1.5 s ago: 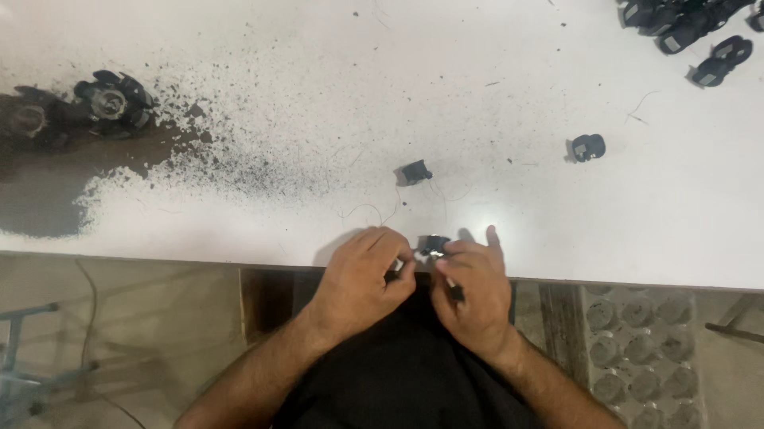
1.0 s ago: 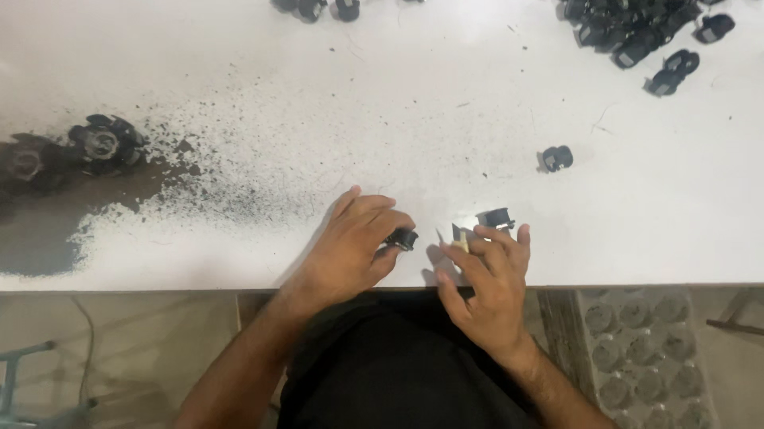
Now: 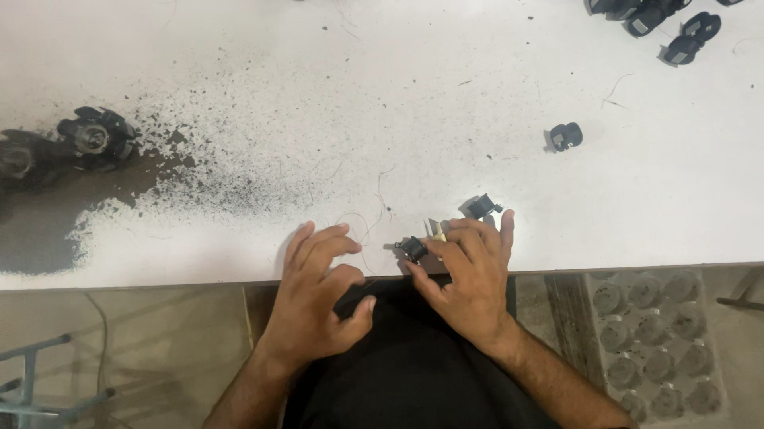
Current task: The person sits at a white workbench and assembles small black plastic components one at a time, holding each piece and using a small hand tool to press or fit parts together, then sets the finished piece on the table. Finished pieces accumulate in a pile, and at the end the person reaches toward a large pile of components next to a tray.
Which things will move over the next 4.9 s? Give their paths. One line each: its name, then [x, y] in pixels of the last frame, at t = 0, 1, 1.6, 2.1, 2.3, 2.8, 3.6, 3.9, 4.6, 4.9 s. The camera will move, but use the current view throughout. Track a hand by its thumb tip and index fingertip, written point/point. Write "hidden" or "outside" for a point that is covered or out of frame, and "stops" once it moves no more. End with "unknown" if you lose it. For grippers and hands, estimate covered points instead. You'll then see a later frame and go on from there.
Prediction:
small blade with cream handle: [436, 230] [420, 280] [419, 281] [419, 281] [417, 281] [418, 291] [413, 277] [431, 262] [425, 237] [425, 240]
left hand: [369, 299]/[359, 285] [392, 270]/[392, 269] [387, 270]/[385, 267] [397, 269]/[395, 266] [401, 273]/[397, 273] [393, 267]/[391, 266] [387, 264]/[389, 259] [390, 268]/[382, 250] [390, 266]/[388, 257] [380, 268]/[379, 262]
right hand: [411, 266]/[427, 241] [413, 278]/[419, 276] [413, 279]/[419, 276] [415, 282]/[419, 278] [409, 281]/[417, 280] [412, 290]/[416, 291] [410, 277]/[410, 276] [430, 274]/[426, 275] [407, 272]/[415, 246] [405, 275]/[414, 251]

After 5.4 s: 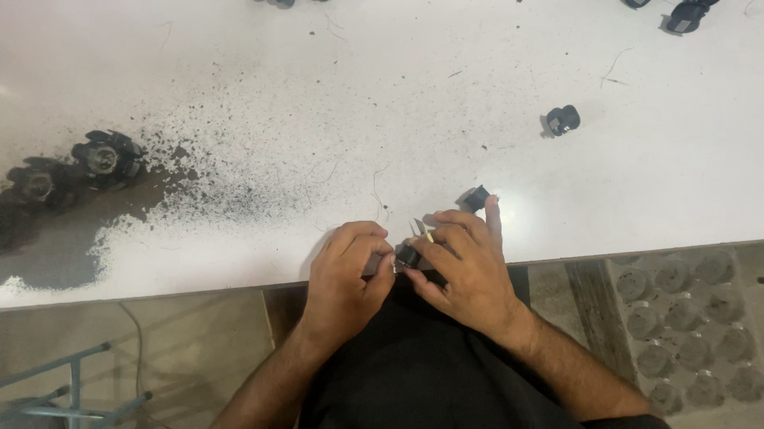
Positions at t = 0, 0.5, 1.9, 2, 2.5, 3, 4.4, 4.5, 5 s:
small blade with cream handle: [425, 231] [436, 283] [481, 60] [392, 147] outside outside [503, 162] [500, 165] [443, 193]
bunch of black plastic bobbins: outside outside outside outside outside outside [350, 141] stops
left hand: [388, 258]/[384, 249] [401, 269]/[393, 264] [169, 314]/[163, 316] [164, 308]/[159, 313] [307, 41]/outside outside [423, 228]/[401, 200] [425, 202]/[393, 177] [404, 231]/[407, 201]
right hand: [412, 273]/[414, 245] [426, 281]/[433, 272] [475, 66]/[477, 45] [397, 159]/[387, 133] outside outside [501, 173]/[516, 163] [498, 177]/[512, 166] [443, 243]/[439, 211]

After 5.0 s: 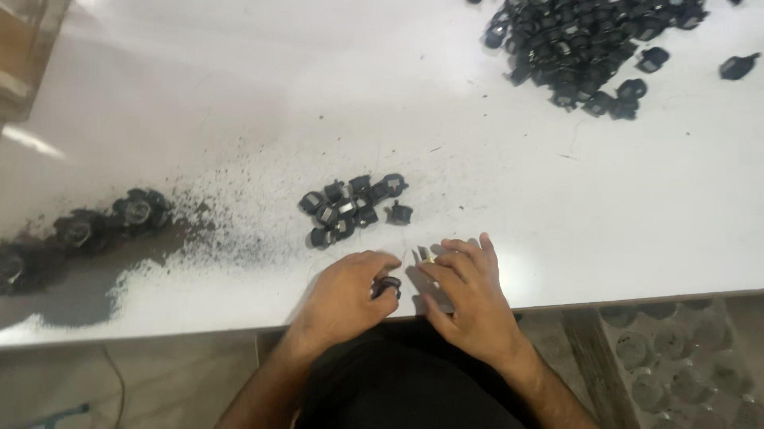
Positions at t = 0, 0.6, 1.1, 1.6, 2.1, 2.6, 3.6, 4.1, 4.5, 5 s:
small blade with cream handle: [427, 256] [421, 273] [436, 277] [429, 277] [428, 317] [422, 321] [412, 318] [427, 289] [412, 279] [416, 283]
small black plastic bobbin: [386, 287] [405, 291] [424, 292] [408, 290] [403, 289] [403, 290] [400, 293] [397, 290] [393, 300] [397, 300]
left hand: [393, 288]/[396, 262] [396, 314]/[406, 278] [404, 325]/[390, 275] [383, 330]/[373, 330] [404, 312]/[396, 296] [398, 306]/[392, 308] [394, 310]/[393, 304] [391, 310]/[380, 290] [389, 310]/[384, 298] [393, 317]/[389, 305]
right hand: [428, 301]/[424, 271] [405, 308]/[417, 283] [429, 306]/[436, 290] [412, 307]/[424, 286] [426, 322]/[432, 313] [416, 321]/[420, 314] [415, 324]/[415, 324] [428, 306]/[419, 295] [405, 319]/[405, 290] [405, 323]/[411, 298]

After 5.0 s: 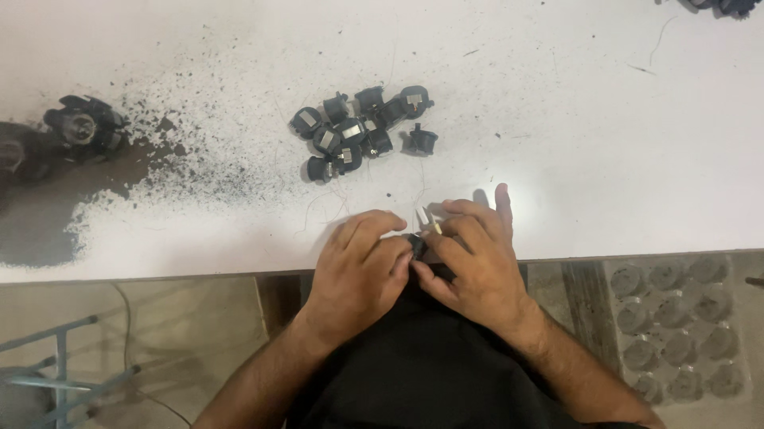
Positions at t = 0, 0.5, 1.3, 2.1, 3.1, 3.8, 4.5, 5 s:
small blade with cream handle: [432, 222] [453, 242] [489, 204] [420, 210] [431, 266] [430, 270] [419, 252] [449, 207]
small black plastic bobbin: [413, 245] [418, 243] [475, 184] [608, 89] stops
small black plastic bobbin: [319, 169] [319, 169] [319, 169] [402, 238] [411, 237] [411, 239] [410, 239] [414, 231]
left hand: [405, 261]/[402, 250] [401, 257]/[389, 255] [365, 206]/[345, 195] [376, 249]/[388, 208] [404, 257]/[401, 247] [400, 252]/[396, 249] [398, 255]/[404, 246] [412, 249]/[392, 219]
right hand: [417, 266]/[426, 240] [436, 261]/[446, 253] [485, 215]/[493, 206] [410, 258]/[408, 222] [423, 269]/[429, 259] [424, 268]/[428, 264] [425, 264]/[422, 263] [440, 248]/[439, 222]

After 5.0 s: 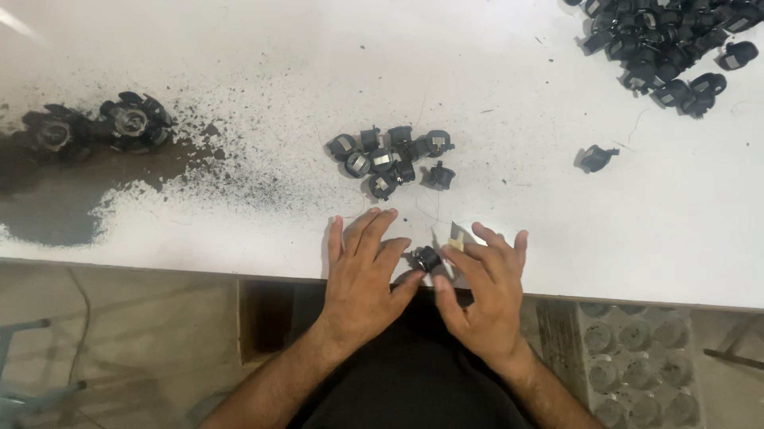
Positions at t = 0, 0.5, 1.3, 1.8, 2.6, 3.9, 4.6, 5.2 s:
small blade with cream handle: [456, 241] [432, 235] [425, 240] [423, 248] [418, 250] [433, 300] [521, 235] [438, 243]
small black plastic bobbin: [425, 257] [417, 256] [411, 264] [411, 271] [414, 273] [427, 279] [579, 167] [579, 167]
small black plastic bobbin: [439, 176] [439, 176] [439, 176] [439, 176] [439, 176] [439, 176] [443, 175] [420, 268]
left hand: [418, 275]/[404, 245] [393, 268]/[394, 261] [383, 271]/[386, 261] [383, 279]/[384, 276] [395, 283]/[391, 281] [410, 294]/[402, 292] [465, 182]/[418, 178] [407, 286]/[420, 265]
right hand: [443, 277]/[446, 253] [410, 280]/[427, 246] [407, 284]/[419, 256] [404, 292]/[416, 265] [403, 292]/[414, 267] [427, 306]/[435, 301] [519, 252]/[525, 245] [422, 290]/[429, 254]

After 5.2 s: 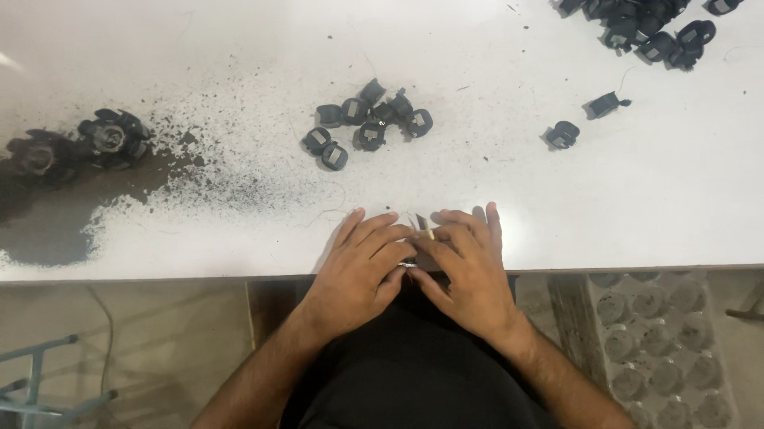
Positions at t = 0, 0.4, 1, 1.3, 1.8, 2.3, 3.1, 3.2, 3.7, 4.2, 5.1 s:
small blade with cream handle: [426, 228] [429, 235] [425, 281] [422, 282] [420, 284] [413, 275] [428, 229] [428, 232] [425, 236] [423, 239] [424, 288]
left hand: [398, 273]/[409, 251] [384, 285]/[385, 276] [394, 274]/[391, 264] [394, 272]/[393, 267] [394, 268]/[391, 264] [390, 270]/[391, 262] [397, 254]/[394, 247] [389, 260]/[385, 253] [389, 263]/[385, 255] [391, 263]/[389, 254] [395, 274]/[390, 267]
right hand: [415, 276]/[418, 239] [414, 272]/[425, 250] [419, 283]/[428, 274] [414, 281]/[418, 273] [414, 284]/[418, 277] [413, 282]/[415, 284] [409, 264]/[418, 240] [409, 267]/[420, 242] [407, 275]/[415, 249] [405, 279]/[412, 256] [419, 288]/[423, 282]

